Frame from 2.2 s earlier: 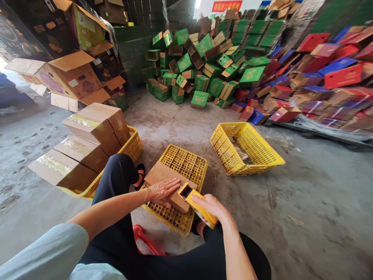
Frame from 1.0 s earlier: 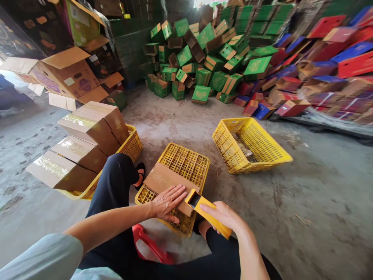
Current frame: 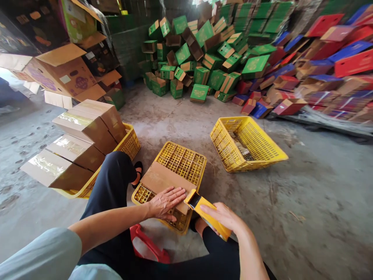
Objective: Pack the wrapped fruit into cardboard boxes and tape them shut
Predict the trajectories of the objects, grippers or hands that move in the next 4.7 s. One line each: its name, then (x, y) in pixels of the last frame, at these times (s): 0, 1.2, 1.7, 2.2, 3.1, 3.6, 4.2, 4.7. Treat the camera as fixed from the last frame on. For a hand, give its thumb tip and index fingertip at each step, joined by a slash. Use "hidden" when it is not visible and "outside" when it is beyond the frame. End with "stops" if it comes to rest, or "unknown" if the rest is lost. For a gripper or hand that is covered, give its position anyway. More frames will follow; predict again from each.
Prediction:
yellow tape dispenser: (207, 213) (211, 217) (218, 222) (217, 222) (214, 220) (213, 218) (212, 214) (211, 213)
left hand: (177, 221)/(186, 195) (184, 226)/(192, 196) (183, 226)/(192, 197) (196, 218)/(205, 193) (196, 220)/(205, 194) (192, 213)/(204, 193) (157, 163)/(151, 155) (156, 165)/(153, 164)
right hand: (201, 204)/(208, 217) (206, 210)/(214, 219) (211, 215)/(219, 224) (212, 218)/(222, 228) (210, 218)/(215, 224) (208, 214)/(213, 223) (205, 210)/(213, 219) (205, 209)/(213, 218)

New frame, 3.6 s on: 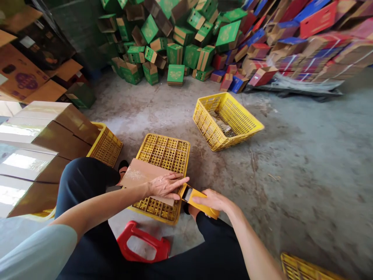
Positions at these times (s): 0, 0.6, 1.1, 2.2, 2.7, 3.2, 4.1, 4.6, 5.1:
yellow tape dispenser: (199, 201) (197, 198) (197, 197) (204, 202) (202, 201) (207, 206) (201, 201) (197, 199) (197, 207)
left hand: (178, 202)/(187, 180) (136, 159)/(129, 151) (135, 162)/(134, 161) (168, 209)/(180, 194) (168, 212)/(179, 197) (169, 210)/(178, 197) (170, 213)/(181, 199) (132, 163)/(133, 168) (126, 164)/(136, 175)
right hand: (193, 199)/(200, 205) (190, 196)/(199, 202) (190, 195)/(199, 201) (200, 203)/(205, 206) (197, 201)/(203, 205) (204, 208)/(207, 209) (192, 201)/(202, 204) (186, 197)/(196, 200) (185, 201)/(202, 209)

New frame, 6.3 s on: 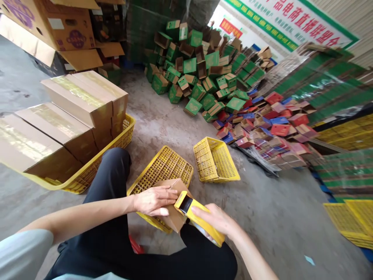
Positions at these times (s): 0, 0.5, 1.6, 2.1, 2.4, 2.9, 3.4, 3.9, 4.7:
yellow tape dispenser: (200, 218) (200, 223) (205, 236) (206, 233) (210, 233) (211, 231) (212, 228) (212, 230) (213, 234)
small brown cardboard box: (170, 204) (174, 204) (174, 212) (177, 210) (178, 208) (179, 206) (182, 204) (180, 202) (183, 203)
left hand: (167, 216)/(179, 202) (165, 215)/(179, 199) (169, 223)/(180, 209) (170, 227)/(184, 216) (168, 223)/(183, 210) (167, 230)/(187, 212) (172, 232)/(190, 214) (170, 229)/(188, 212) (177, 236)/(198, 214)
right hand: (191, 207)/(201, 222) (194, 213)/(200, 228) (202, 228)/(203, 240) (202, 226)/(202, 235) (207, 227)/(206, 235) (208, 224)/(209, 231) (211, 223)/(208, 230) (211, 225)/(209, 230) (216, 230)/(210, 235)

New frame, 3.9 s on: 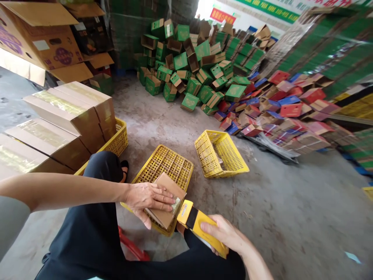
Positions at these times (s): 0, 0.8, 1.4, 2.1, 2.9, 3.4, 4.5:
yellow tape dispenser: (203, 228) (205, 233) (208, 238) (208, 240) (191, 234) (176, 215) (168, 202)
small brown cardboard box: (164, 200) (167, 200) (167, 201) (166, 200) (155, 201) (159, 208) (157, 203)
left hand: (152, 230)/(174, 210) (159, 238)/(184, 211) (162, 241)/(185, 220) (163, 241)/(186, 214) (154, 175)/(159, 188) (149, 175)/(158, 184) (143, 198)/(153, 179)
right hand: (199, 222)/(202, 229) (205, 228)/(204, 234) (205, 232)/(206, 238) (207, 234)/(206, 240) (183, 222)/(191, 234) (170, 204)/(176, 218) (162, 192)/(166, 204)

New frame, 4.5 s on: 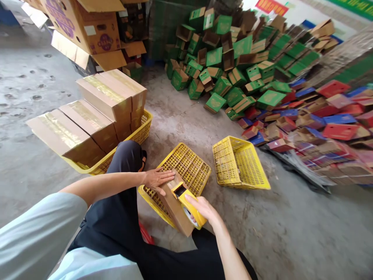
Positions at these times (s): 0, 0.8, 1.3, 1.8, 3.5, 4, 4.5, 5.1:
yellow tape dispenser: (189, 205) (191, 209) (190, 213) hidden (201, 231) (204, 236) (204, 238) (211, 249)
left hand: (164, 194)/(174, 178) (162, 203)/(175, 186) (166, 212)/(178, 192) (167, 209)/(179, 191) (175, 231)/(189, 207) (174, 230)/(188, 208) (174, 242)/(191, 214) (175, 248)/(192, 218)
right hand: (185, 194)/(187, 206) (186, 199)/(189, 211) (186, 201)/(189, 214) unknown

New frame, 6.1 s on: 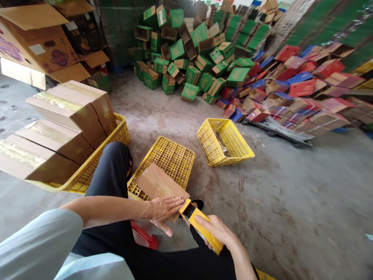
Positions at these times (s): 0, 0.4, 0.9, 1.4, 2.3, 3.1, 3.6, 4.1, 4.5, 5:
yellow tape dispenser: (201, 226) (201, 227) (206, 232) (210, 240) (197, 225) (193, 207) (180, 187) (179, 189) (183, 194) (187, 198)
small brown cardboard box: (163, 191) (162, 190) (161, 191) (161, 191) (160, 192) (167, 197) (148, 186) (149, 188) (158, 191) (159, 190)
left hand: (171, 235)/(183, 204) (172, 235)/(184, 206) (175, 239)/(188, 212) (175, 238)/(189, 215) (152, 164)/(148, 173) (154, 168)/(154, 176) (150, 197)/(156, 170) (141, 204)/(155, 187) (143, 210)/(160, 192) (144, 209)/(159, 191)
right hand: (195, 214)/(199, 227) (195, 217)/(199, 229) (199, 222)/(205, 234) (203, 229)/(210, 242) (192, 215)/(197, 228) (186, 198)/(197, 212) (171, 179)/(182, 191) (168, 180)/(180, 192) (174, 186)/(185, 197) (178, 189)/(189, 201)

